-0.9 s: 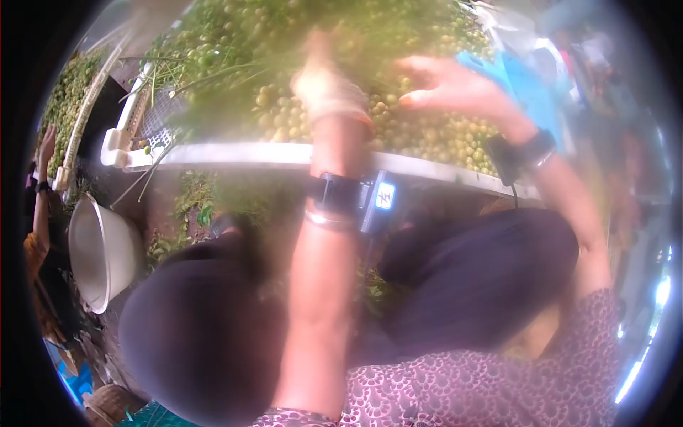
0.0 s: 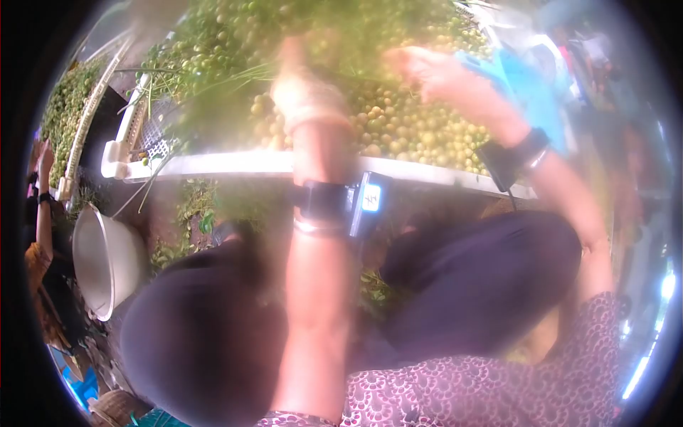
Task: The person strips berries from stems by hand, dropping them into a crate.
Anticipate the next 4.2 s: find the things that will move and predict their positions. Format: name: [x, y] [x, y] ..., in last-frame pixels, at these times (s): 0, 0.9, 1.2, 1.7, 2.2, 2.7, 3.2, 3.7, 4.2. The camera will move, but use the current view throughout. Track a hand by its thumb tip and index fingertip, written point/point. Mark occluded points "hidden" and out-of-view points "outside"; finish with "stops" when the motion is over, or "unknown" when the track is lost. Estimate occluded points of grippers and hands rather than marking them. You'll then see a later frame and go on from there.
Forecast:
bunch of green berry stems: [304, 69] [330, 61] [320, 63] [327, 65] [330, 61] [332, 51] [315, 58] [311, 59] [318, 51]
left hand: [315, 39]/[331, 38] [336, 29]/[353, 24] [329, 31]/[344, 26] [341, 30]/[352, 28] [359, 31]/[362, 31] [371, 71]/[331, 29] [314, 42]/[326, 24] [334, 59]/[330, 19] [355, 49]/[350, 28]
right hand: [410, 70]/[394, 64] [367, 56]/[363, 54] [385, 66]/[370, 64] [379, 54]/[385, 65] [407, 71]/[389, 58] [407, 70]/[379, 56] [402, 76]/[386, 63] [409, 72]/[395, 56] [354, 73]/[344, 53]

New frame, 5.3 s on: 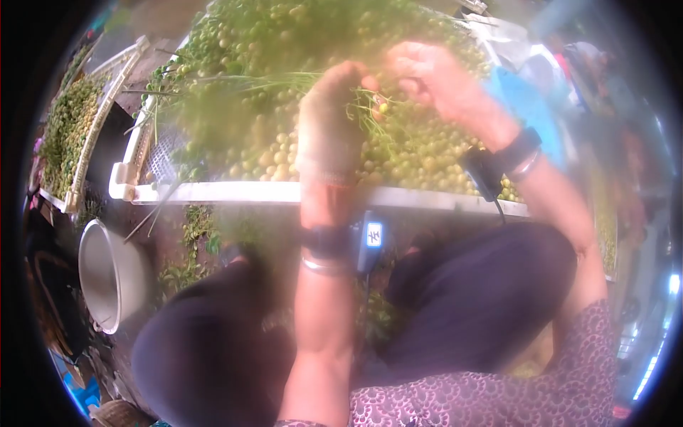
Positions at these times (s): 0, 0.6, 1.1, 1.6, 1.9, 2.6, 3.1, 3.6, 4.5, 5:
bunch of green berry stems: [331, 85] [360, 86] [370, 100] [300, 123] [297, 129] [297, 129] [310, 135] [316, 136] [268, 136] [273, 146]
left hand: [349, 73]/[364, 70] [390, 87]/[381, 82] [380, 90]/[385, 91] [314, 108]/[326, 100] [308, 133]/[315, 108] [298, 130]/[312, 103] [303, 150]/[331, 111] [329, 147]/[334, 124] [264, 115]/[273, 88] [267, 115]/[279, 93]
right hand: [396, 75]/[387, 67] [409, 76]/[395, 65] [398, 81]/[380, 76] [410, 121]/[396, 104] [409, 117]/[410, 112] [384, 112]/[382, 111] [368, 107]/[370, 112] [404, 121]/[406, 118] [409, 128]/[406, 123] [411, 146]/[413, 152]

